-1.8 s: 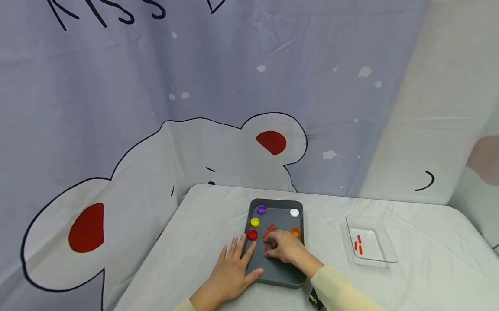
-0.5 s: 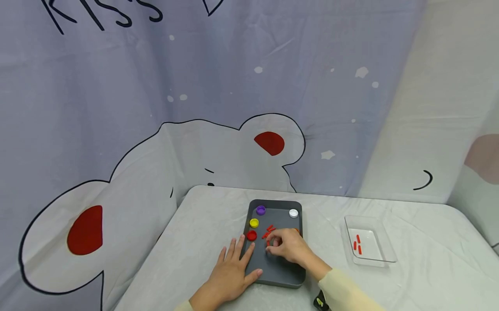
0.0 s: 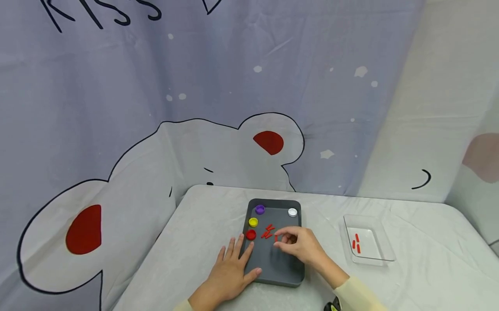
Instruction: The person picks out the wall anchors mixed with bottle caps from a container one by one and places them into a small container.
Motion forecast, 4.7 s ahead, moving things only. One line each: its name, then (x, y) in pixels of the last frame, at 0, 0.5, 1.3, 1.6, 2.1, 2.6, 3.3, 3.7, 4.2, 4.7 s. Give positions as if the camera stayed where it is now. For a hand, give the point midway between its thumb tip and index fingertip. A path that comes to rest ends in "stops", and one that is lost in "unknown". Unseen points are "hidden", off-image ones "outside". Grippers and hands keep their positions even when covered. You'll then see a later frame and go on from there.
red wall anchor: (276, 238) (293, 233) (323, 226) (333, 225) (357, 224) (370, 225) (373, 246) stops
right hand: (272, 239) (290, 234) (318, 227) (328, 226) (351, 224) (364, 225) (356, 221) (327, 219) (303, 218) (284, 219)

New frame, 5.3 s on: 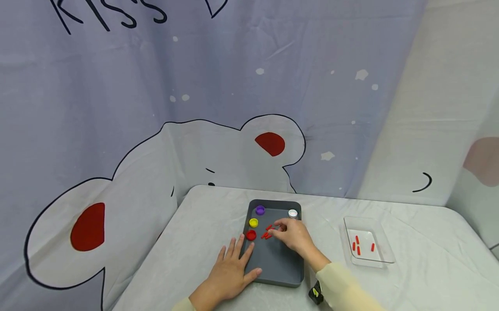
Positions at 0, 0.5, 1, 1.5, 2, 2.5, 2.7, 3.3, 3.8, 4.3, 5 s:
red wall anchor: (268, 237) (268, 237) (268, 237) (268, 237) (270, 237) (272, 235) (277, 231) (297, 228) (316, 225) (341, 224) (366, 224)
right hand: (269, 228) (264, 237) (264, 239) (263, 240) (265, 239) (269, 236) (273, 232) (291, 229) (311, 226) (335, 224) (360, 223)

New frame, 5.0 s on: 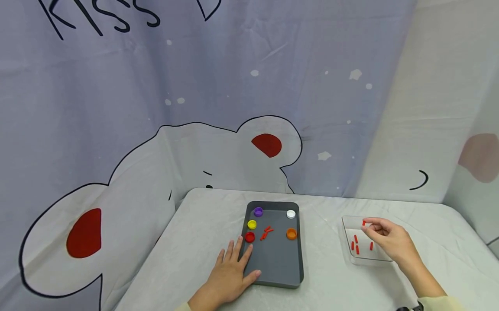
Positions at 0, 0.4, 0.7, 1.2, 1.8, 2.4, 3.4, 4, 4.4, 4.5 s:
red wall anchor: (363, 223) (370, 222) (365, 244) stops
right hand: (358, 223) (364, 222) (359, 220) (326, 219) (298, 221) (280, 226) (261, 234) stops

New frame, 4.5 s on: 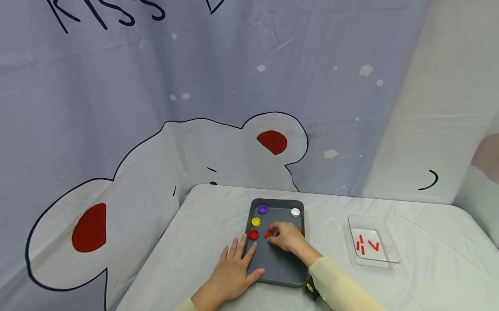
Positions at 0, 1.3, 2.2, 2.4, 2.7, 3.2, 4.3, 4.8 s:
red wall anchor: (270, 234) (271, 234) (277, 231) (283, 227) (295, 225) (312, 225) (360, 223) (376, 223)
right hand: (265, 234) (266, 235) (273, 231) (278, 228) (290, 225) (307, 225) (354, 223) (369, 222)

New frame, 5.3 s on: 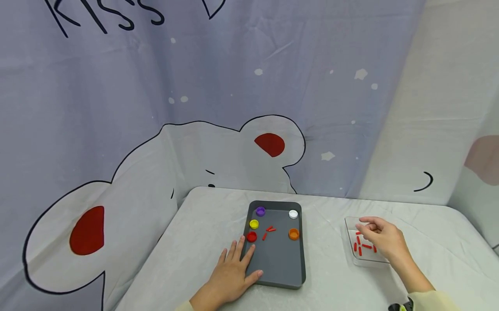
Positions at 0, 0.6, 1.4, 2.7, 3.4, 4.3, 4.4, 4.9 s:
red wall anchor: (264, 237) (264, 237) (264, 237) (264, 237) (264, 237) (261, 241) (261, 243) (260, 246)
right hand: (353, 221) (316, 215) (279, 223) (260, 236) (260, 238) (259, 242) (258, 243) (256, 246)

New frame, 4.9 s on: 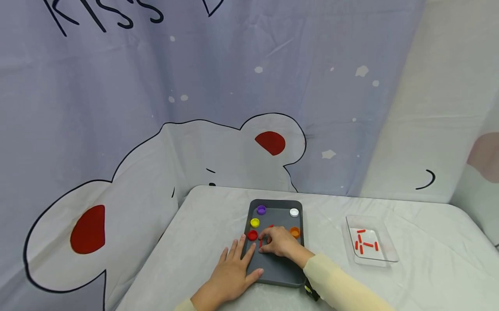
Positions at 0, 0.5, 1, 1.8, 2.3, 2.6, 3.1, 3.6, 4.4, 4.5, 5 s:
red wall anchor: (260, 244) (260, 245) (263, 244) (270, 228) (293, 224) (307, 223) (337, 221) (360, 220) (364, 240) stops
right hand: (257, 244) (256, 246) (258, 245) (266, 230) (287, 225) (301, 223) (331, 220) (353, 219) (345, 214) (338, 213) (309, 213)

